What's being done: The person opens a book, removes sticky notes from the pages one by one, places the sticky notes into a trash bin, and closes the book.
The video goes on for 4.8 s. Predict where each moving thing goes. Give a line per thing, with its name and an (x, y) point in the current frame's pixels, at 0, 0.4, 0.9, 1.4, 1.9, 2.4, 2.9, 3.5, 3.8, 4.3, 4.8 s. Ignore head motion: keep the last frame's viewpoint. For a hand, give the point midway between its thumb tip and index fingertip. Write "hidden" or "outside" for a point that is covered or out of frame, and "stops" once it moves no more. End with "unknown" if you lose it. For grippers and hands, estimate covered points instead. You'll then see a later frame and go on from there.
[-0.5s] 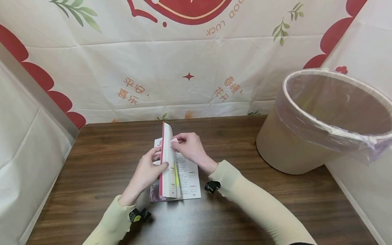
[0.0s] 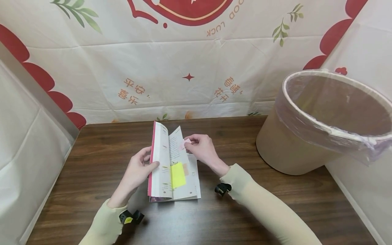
pink-edged paperback book: (171, 165) (168, 165) (163, 164) stops
pink sticky tab: (185, 144) (191, 148) (190, 151) stops
left hand: (164, 155) (156, 155) (145, 155) (142, 156) stops
right hand: (191, 142) (198, 144) (200, 148) (200, 148) (199, 150) (199, 152) (199, 153) (192, 162) (190, 168) (186, 175) (181, 181)

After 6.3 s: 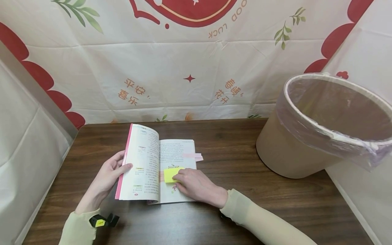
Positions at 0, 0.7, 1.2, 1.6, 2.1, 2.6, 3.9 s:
right hand: (181, 182) (181, 180) (181, 177) (183, 176) (183, 175) (184, 173) (189, 170)

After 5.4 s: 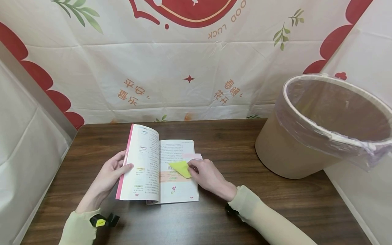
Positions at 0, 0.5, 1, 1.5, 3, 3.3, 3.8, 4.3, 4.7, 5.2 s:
yellow square sticky note: (181, 169) (183, 167) (187, 166) (192, 160) (222, 133) (229, 130) (238, 122) (257, 110) (278, 101) (299, 98)
right hand: (193, 168) (196, 168) (200, 165) (207, 160) (238, 134) (246, 130) (256, 123) (276, 112) (299, 104) (322, 100)

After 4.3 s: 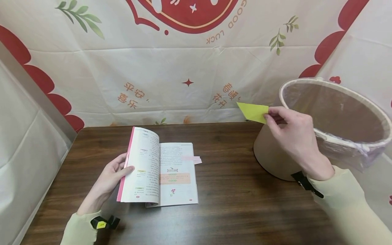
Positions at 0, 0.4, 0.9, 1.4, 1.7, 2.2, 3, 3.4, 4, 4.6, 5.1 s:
yellow square sticky note: (254, 112) (274, 104) (294, 100) (312, 99) (318, 103) (321, 109) (314, 121) hidden hidden hidden hidden
right hand: (272, 114) (294, 107) (316, 102) (335, 100) (341, 103) (344, 108) (331, 116) (326, 114) (299, 114) (251, 127) (227, 140)

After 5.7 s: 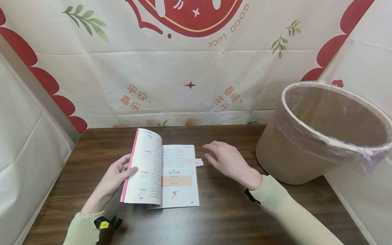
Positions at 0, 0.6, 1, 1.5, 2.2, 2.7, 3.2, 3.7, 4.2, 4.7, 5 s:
right hand: (211, 151) (204, 157) (201, 158) (200, 160) (201, 161) (201, 161) (201, 160) (201, 157) stops

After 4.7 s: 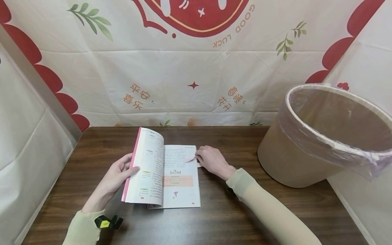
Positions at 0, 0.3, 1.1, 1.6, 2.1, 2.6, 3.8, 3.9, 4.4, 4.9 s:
pink sticky tab: (192, 159) (191, 159) (193, 158) (195, 155) (201, 151) (210, 142) (260, 115) (265, 114) (292, 105) (315, 96)
right hand: (203, 157) (202, 157) (203, 156) (206, 154) (212, 150) (223, 140) (278, 114) (284, 113) (315, 104) (339, 95)

